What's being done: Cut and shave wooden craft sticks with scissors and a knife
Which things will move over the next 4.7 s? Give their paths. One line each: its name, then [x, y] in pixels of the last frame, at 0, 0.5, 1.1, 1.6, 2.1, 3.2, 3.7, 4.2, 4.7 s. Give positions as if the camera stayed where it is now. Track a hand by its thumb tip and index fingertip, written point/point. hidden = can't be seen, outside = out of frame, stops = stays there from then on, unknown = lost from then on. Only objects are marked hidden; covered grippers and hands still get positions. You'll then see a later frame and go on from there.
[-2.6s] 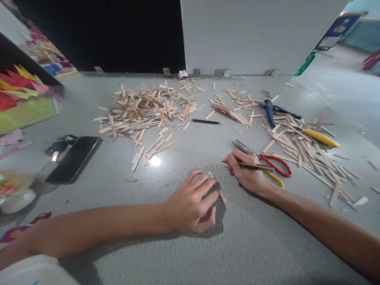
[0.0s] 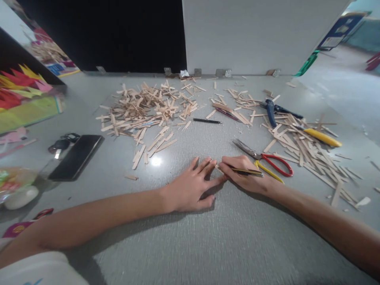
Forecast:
slim yellow and black craft knife: [240, 170] [251, 165] [242, 167] [241, 171] [242, 170] [244, 178] [245, 172] stops
left hand: [214, 198]/[227, 176] [214, 199]/[226, 176] [215, 201]/[226, 176] [221, 205]/[231, 176] stops
right hand: [218, 164]/[232, 173] [225, 155]/[234, 171] [219, 161]/[232, 171] [218, 162]/[230, 173] [218, 163]/[233, 173] [222, 167]/[236, 179] [221, 163]/[231, 176] stops

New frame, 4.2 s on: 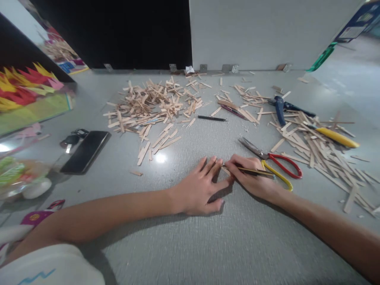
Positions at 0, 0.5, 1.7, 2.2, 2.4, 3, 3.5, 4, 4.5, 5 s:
slim yellow and black craft knife: [249, 171] [248, 171] [252, 173] [253, 177] [252, 177] [249, 172] [249, 172] [251, 176] stops
right hand: [224, 162]/[236, 175] [224, 161]/[238, 174] [229, 163]/[239, 176] [232, 164]/[241, 178] [229, 164]/[239, 178] [225, 162]/[239, 175] [225, 165]/[240, 176] [228, 168]/[241, 179] stops

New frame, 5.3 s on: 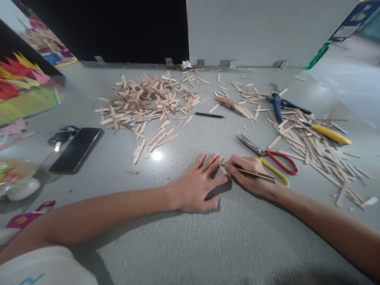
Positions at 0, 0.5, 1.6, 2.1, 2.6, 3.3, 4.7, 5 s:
slim yellow and black craft knife: [248, 173] [246, 173] [247, 171] [246, 173] [246, 176] [247, 185] [241, 183] [244, 204]
wooden craft stick: [223, 168] [223, 168] [223, 168] [223, 168] [223, 168] [223, 168] [216, 174] [214, 170]
left hand: [219, 199]/[228, 179] [219, 200]/[231, 179] [220, 201]/[231, 177] [220, 201]/[230, 174] [219, 201]/[230, 173] [219, 202]/[223, 177] [209, 177]/[221, 167] [203, 168]/[218, 152]
right hand: [225, 164]/[234, 176] [223, 163]/[234, 174] [223, 160]/[235, 173] [223, 163]/[234, 175] [224, 170]/[235, 180] [227, 174]/[234, 185] [226, 168]/[220, 166] [226, 186]/[217, 186]

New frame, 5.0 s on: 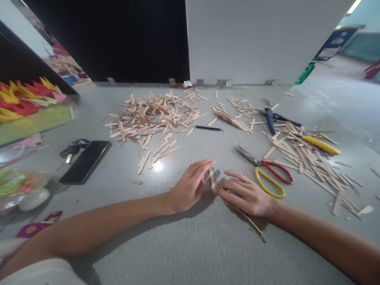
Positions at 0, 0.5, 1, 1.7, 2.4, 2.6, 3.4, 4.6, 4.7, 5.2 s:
slim yellow and black craft knife: [242, 212] [244, 214] [243, 207] [243, 204] [243, 181] [243, 182] [242, 181] [232, 176] [231, 175] [236, 165]
wooden craft stick: [212, 179] [213, 185] [212, 183] [214, 184] [209, 180] [208, 168] [203, 159] [203, 148] [202, 148] [203, 167]
left hand: [203, 177]/[217, 162] [205, 186]/[227, 176] [207, 179]/[217, 176] [209, 178]/[215, 180] [203, 175]/[203, 180] [202, 169]/[202, 175] [195, 161]/[201, 158] [196, 148]/[199, 149] [196, 146]/[199, 149] [203, 166]/[201, 167]
right hand: [225, 195]/[216, 195] [224, 199]/[219, 203] [224, 191]/[218, 195] [224, 189]/[218, 192] [233, 166]/[227, 164] [233, 166]/[227, 163] [232, 167]/[225, 165] [233, 171]/[219, 154] [233, 169]/[219, 153] [230, 161]/[227, 161]

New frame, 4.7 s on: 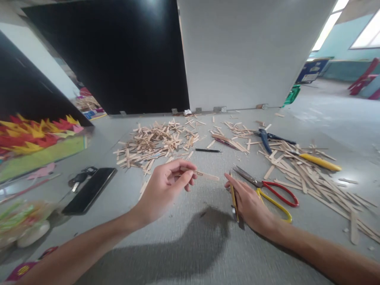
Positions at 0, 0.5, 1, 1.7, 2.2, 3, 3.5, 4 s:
slim yellow and black craft knife: [234, 198] [237, 188] [228, 195] [225, 196] [224, 196] [227, 200] [229, 197] [226, 195]
wooden craft stick: [199, 173] [204, 191] [205, 189] [204, 189] [205, 190] [212, 197] stops
left hand: [194, 171]/[198, 174] [204, 189]/[202, 191] [206, 188]/[203, 196] [205, 188]/[203, 197] [204, 188]/[203, 197] [210, 199]/[204, 210] [206, 199]/[201, 211] [209, 197]/[204, 210]
right hand: [235, 192]/[219, 175] [231, 184]/[228, 183] [237, 200]/[216, 184] [238, 199]/[217, 189] [235, 198]/[217, 191] [240, 200]/[236, 206] [240, 197]/[238, 203] [239, 194]/[235, 200]

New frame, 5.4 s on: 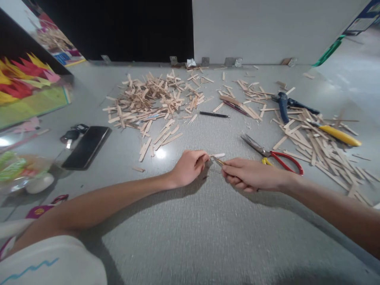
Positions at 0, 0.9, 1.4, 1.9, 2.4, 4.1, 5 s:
slim yellow and black craft knife: [224, 165] [222, 166] [226, 161] [219, 170] [221, 159] [217, 162] [225, 157]
wooden craft stick: [212, 157] [212, 156] [214, 157] [215, 158] [213, 149] stops
left hand: [206, 157]/[203, 167] [209, 158]/[204, 170] [210, 157]/[204, 171] [211, 158]/[207, 170] [211, 158]/[206, 168] [213, 158]/[204, 169] [214, 155]/[205, 169]
right hand: [221, 168]/[228, 177] [209, 170]/[225, 175] [209, 177]/[229, 177] [208, 174]/[211, 183] [209, 166]/[220, 173] [205, 168]/[213, 175] [226, 158]/[222, 170]

